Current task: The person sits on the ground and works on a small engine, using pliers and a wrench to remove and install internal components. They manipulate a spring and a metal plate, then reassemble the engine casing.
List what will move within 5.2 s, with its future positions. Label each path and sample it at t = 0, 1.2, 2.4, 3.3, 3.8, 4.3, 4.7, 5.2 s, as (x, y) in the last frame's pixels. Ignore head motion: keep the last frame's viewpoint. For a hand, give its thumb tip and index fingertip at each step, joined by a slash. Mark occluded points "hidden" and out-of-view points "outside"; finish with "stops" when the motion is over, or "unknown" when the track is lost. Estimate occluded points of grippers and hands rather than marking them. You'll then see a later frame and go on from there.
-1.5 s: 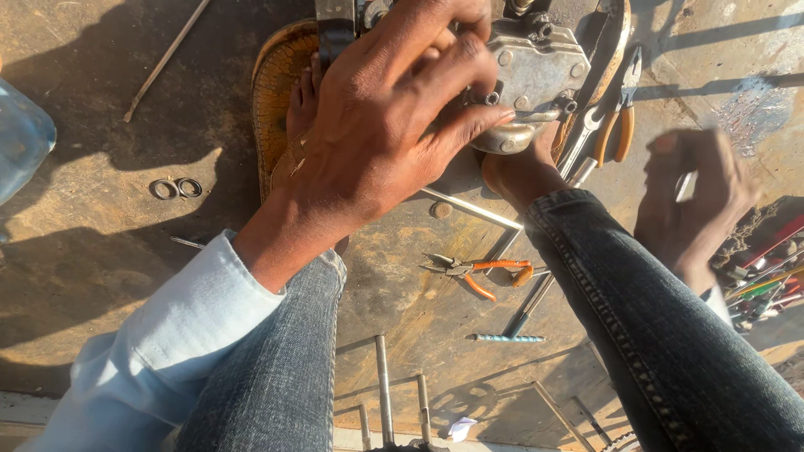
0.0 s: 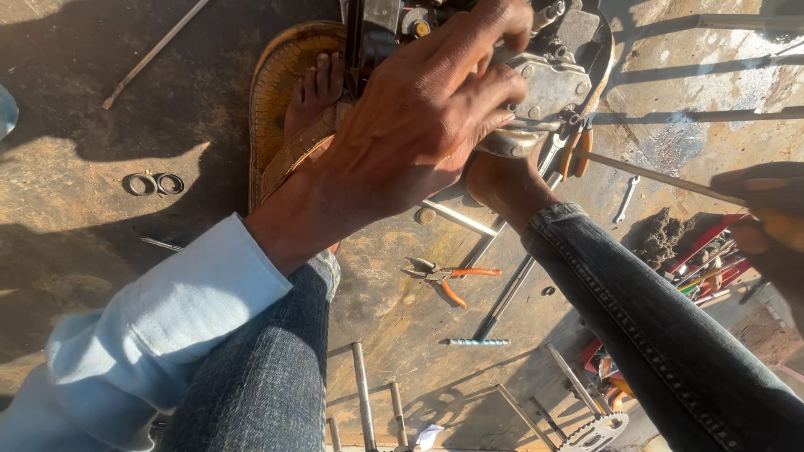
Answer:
yellow-handled screwdriver: (735, 201) (622, 167) (575, 175) (548, 146) (590, 156) (575, 164) (584, 171) (577, 155)
left hand: (509, 124)/(509, 94) (499, 125)/(520, 69) (494, 119)/(527, 59) (485, 149)/(542, 15) (469, 153)/(531, 29) (484, 154)/(527, 31) (487, 152)/(523, 34) (454, 154)/(477, 54)
right hand: (599, 208)/(589, 143) (642, 243)/(632, 162) (606, 276)/(566, 190) (497, 200)/(511, 176) (563, 152)/(550, 101) (563, 166)/(574, 161) (557, 182)/(558, 153) (542, 175)/(550, 144)

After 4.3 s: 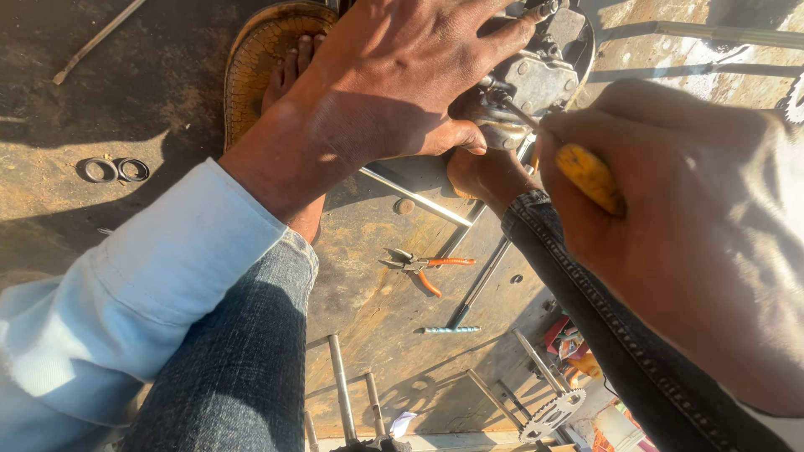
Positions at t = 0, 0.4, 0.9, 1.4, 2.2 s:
yellow-handled screwdriver: (565, 153) (571, 160) (566, 145) (577, 149) (670, 174)
left hand: (469, 144)/(516, 27) (473, 143)/(513, 29) (443, 144)/(470, 46) (449, 147)/(480, 35) (544, 117)/(564, 86)
right hand: (555, 155)/(563, 150) (546, 170)/(546, 143) (534, 164)/(540, 135) (540, 156)/(528, 123) (639, 159)/(647, 141)

